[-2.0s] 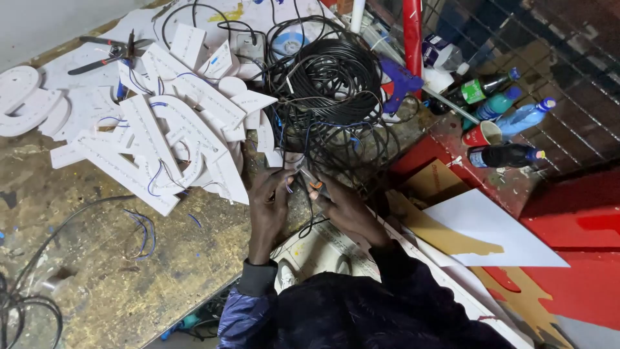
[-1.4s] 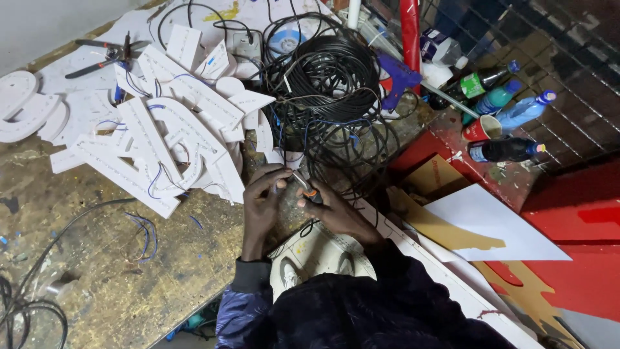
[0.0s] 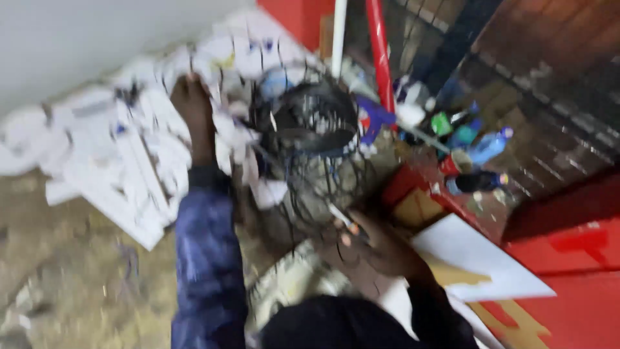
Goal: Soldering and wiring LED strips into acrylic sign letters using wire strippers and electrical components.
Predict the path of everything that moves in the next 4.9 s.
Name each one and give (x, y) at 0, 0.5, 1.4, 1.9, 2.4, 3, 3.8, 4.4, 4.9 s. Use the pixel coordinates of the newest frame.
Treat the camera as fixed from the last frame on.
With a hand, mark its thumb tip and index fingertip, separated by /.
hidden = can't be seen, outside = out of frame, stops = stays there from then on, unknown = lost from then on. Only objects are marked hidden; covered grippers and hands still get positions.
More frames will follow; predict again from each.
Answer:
orange and grey handled pliers: (347, 222) (371, 170) (315, 164) (307, 161) (306, 159) (354, 149) (368, 145) (396, 166) (303, 183)
black cable with blue and brown inner wires: (266, 155) (319, 165) (294, 150) (287, 151) (279, 144) (315, 142) (327, 150) (342, 153) (284, 159)
left hand: (190, 73)/(199, 88) (302, 166)/(314, 185) (282, 153)/(288, 148) (282, 151)/(289, 148) (272, 139)/(285, 139) (280, 118)/(290, 140) (316, 155)/(316, 151) (302, 136)/(308, 138) (256, 176)/(261, 151)
right hand: (341, 238)/(339, 211) (359, 179)/(351, 163) (314, 183)/(310, 162) (304, 175)/(302, 147) (297, 164)/(290, 145) (344, 146)/(346, 138) (363, 127)/(363, 123) (408, 151)/(397, 149) (289, 189)/(289, 187)

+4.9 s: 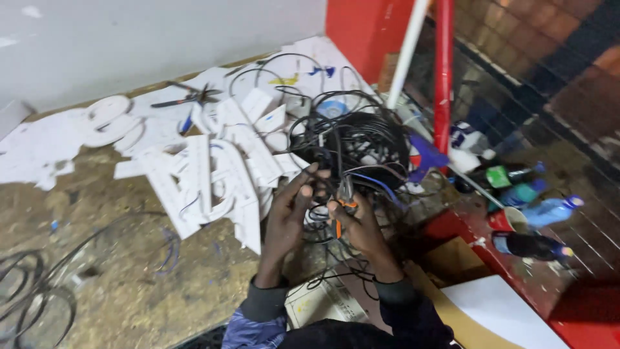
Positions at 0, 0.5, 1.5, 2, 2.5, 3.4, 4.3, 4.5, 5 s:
orange and grey handled pliers: (345, 202) (322, 211) (306, 229) (300, 169) (397, 248) (461, 168) (357, 210) (339, 206) (337, 199)
black cable with blue and brown inner wires: (334, 174) (311, 187) (282, 203) (299, 154) (285, 174) (357, 199) (315, 201) stops
left hand: (309, 186)/(317, 163) (300, 196)/(304, 182) (260, 183)/(277, 182) (282, 111)/(289, 121) (168, 79)/(167, 77) (332, 210)/(343, 211) (308, 196)/(312, 201) (314, 201)/(320, 203) (312, 200)/(318, 203)
right hand: (330, 204)/(330, 202) (307, 216)/(313, 212) (292, 236)/(295, 229) (301, 188)/(300, 172) (381, 263)/(383, 264) (442, 156)/(453, 151) (349, 219)/(349, 209) (330, 217)/(324, 193) (332, 209)/(325, 195)

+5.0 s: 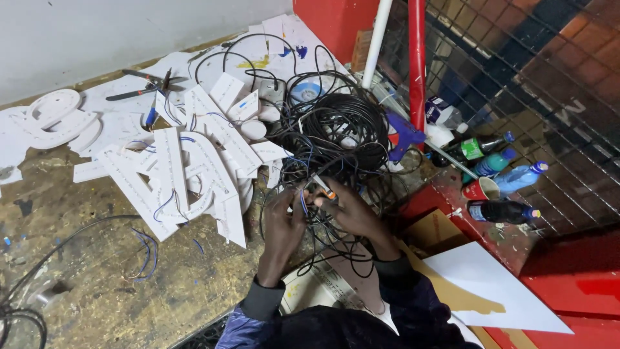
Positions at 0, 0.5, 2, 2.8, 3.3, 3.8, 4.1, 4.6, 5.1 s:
orange and grey handled pliers: (326, 190) (326, 193) (401, 239) (458, 170) (360, 206) (355, 196) (358, 192) (343, 165) (315, 121)
black cable with blue and brown inner wires: (304, 196) (298, 193) (288, 183) (359, 190) (328, 189) (333, 187) (336, 181) (320, 141) (280, 76)
left hand: (301, 193)/(308, 196) (291, 182)/(299, 188) (214, 42)/(225, 41) (328, 220)/(344, 198) (337, 189)/(342, 183) (336, 186)/(341, 175) (330, 185)/(327, 183) (309, 101)/(322, 101) (238, 24)/(243, 14)
right hand: (322, 200)/(314, 187) (312, 197)/(307, 186) (395, 251)/(385, 227) (428, 172)/(429, 169) (355, 218)/(348, 198) (344, 203)/(343, 189) (343, 198)/(343, 187) (325, 176)/(325, 166) (322, 140)/(316, 127)

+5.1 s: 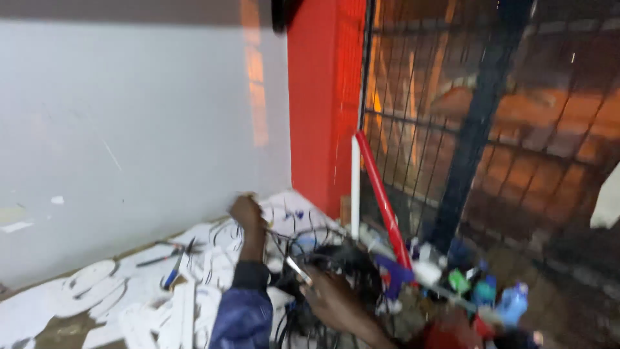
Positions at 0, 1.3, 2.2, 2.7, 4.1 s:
orange and grey handled pliers: (302, 274) (375, 300) outside outside outside
black cable with blue and brown inner wires: (276, 242) (326, 331) (305, 346) (301, 347) outside
left hand: (246, 209)/(251, 202) (307, 346)/(310, 348) outside outside outside
right hand: (308, 290)/(304, 279) (369, 314)/(366, 292) outside/(308, 341) outside/(309, 346) outside

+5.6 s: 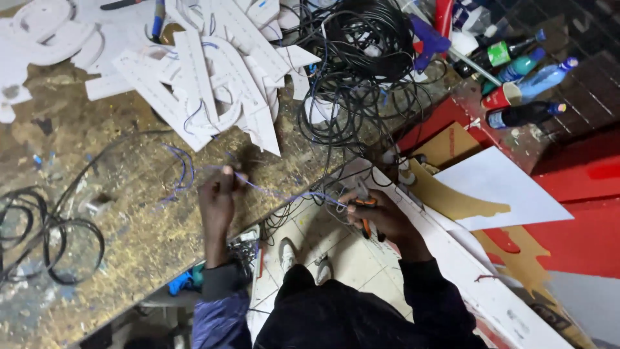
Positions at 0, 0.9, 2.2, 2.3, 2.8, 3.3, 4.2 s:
orange and grey handled pliers: (364, 202) (338, 190) (379, 177) (381, 170) (354, 152) (348, 154) (331, 175)
black cable with blue and brown inner wires: (286, 198) (311, 189) (344, 183) (338, 177) (290, 156) (259, 143) (308, 174)
left hand: (230, 169)/(240, 176) (304, 178)/(308, 185) (294, 168)/(310, 163) (272, 163)/(289, 157) (197, 137)/(215, 134) (133, 110)/(152, 110) (295, 175)/(292, 189)
right hand: (348, 211)/(341, 202) (319, 199)/(322, 194) (366, 186)/(362, 183) (367, 180)/(361, 178) (342, 159)/(338, 160) (334, 159)/(331, 159) (314, 174)/(309, 159)

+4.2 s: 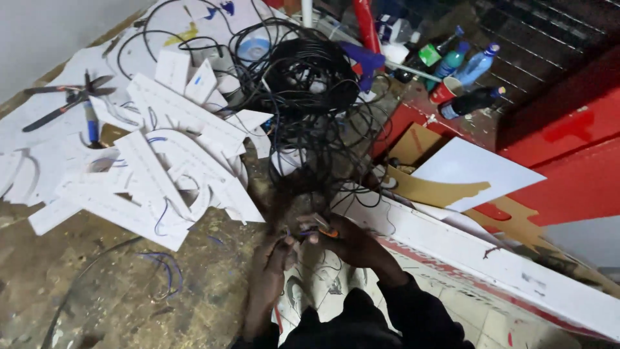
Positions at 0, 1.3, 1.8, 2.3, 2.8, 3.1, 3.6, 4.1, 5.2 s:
orange and grey handled pliers: (326, 228) (435, 298) (476, 317) (416, 338) (372, 332) (367, 327) (374, 314) (381, 319) (349, 322)
black cable with blue and brown inner wires: (302, 234) (413, 293) (447, 321) (391, 324) (347, 325) (343, 325) (349, 307) (351, 307) (328, 312)
left hand: (289, 238)/(291, 253) (405, 303)/(408, 307) (453, 328)/(447, 338) (375, 328)/(379, 327) (334, 325)/(335, 332) (340, 327)/(341, 330) (346, 305)/(345, 313) (345, 303)/(348, 299) (328, 313)/(330, 311)
right hand: (310, 235)/(298, 218) (415, 296)/(427, 301) (450, 318)/(447, 316) (397, 332)/(405, 341) (352, 332)/(353, 338) (350, 326)/(350, 332) (356, 310)/(355, 318) (357, 310)/(359, 313) (335, 313)/(335, 313)

